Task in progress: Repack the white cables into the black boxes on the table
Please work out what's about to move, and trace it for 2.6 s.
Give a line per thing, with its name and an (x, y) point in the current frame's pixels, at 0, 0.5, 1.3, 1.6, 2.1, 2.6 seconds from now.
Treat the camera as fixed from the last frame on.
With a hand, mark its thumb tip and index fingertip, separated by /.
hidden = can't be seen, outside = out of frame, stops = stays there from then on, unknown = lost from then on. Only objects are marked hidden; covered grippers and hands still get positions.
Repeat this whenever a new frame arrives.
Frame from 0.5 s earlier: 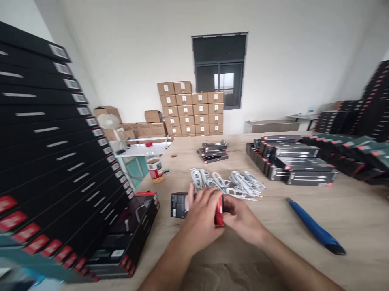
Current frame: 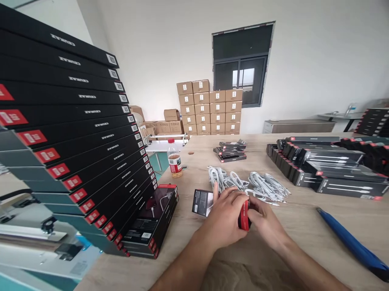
black and red box sleeve: (210, 205) (204, 201) (203, 206) (198, 213) (195, 215) (198, 216)
black inner tray: hidden (242, 204) (252, 193) (250, 195) (248, 200) (256, 200)
coiled white cable: hidden hidden (249, 197) (249, 196) (258, 175) (265, 178)
left hand: (243, 226)/(253, 203) (233, 214)/(242, 193) (235, 206)/(236, 184) (233, 211)/(233, 187) (231, 216)/(230, 192) (237, 218)/(235, 191)
right hand: (248, 213)/(239, 207) (244, 204)/(242, 189) (261, 181)/(263, 190) (262, 184)/(262, 178) (274, 176)/(273, 182) (284, 173)/(280, 175)

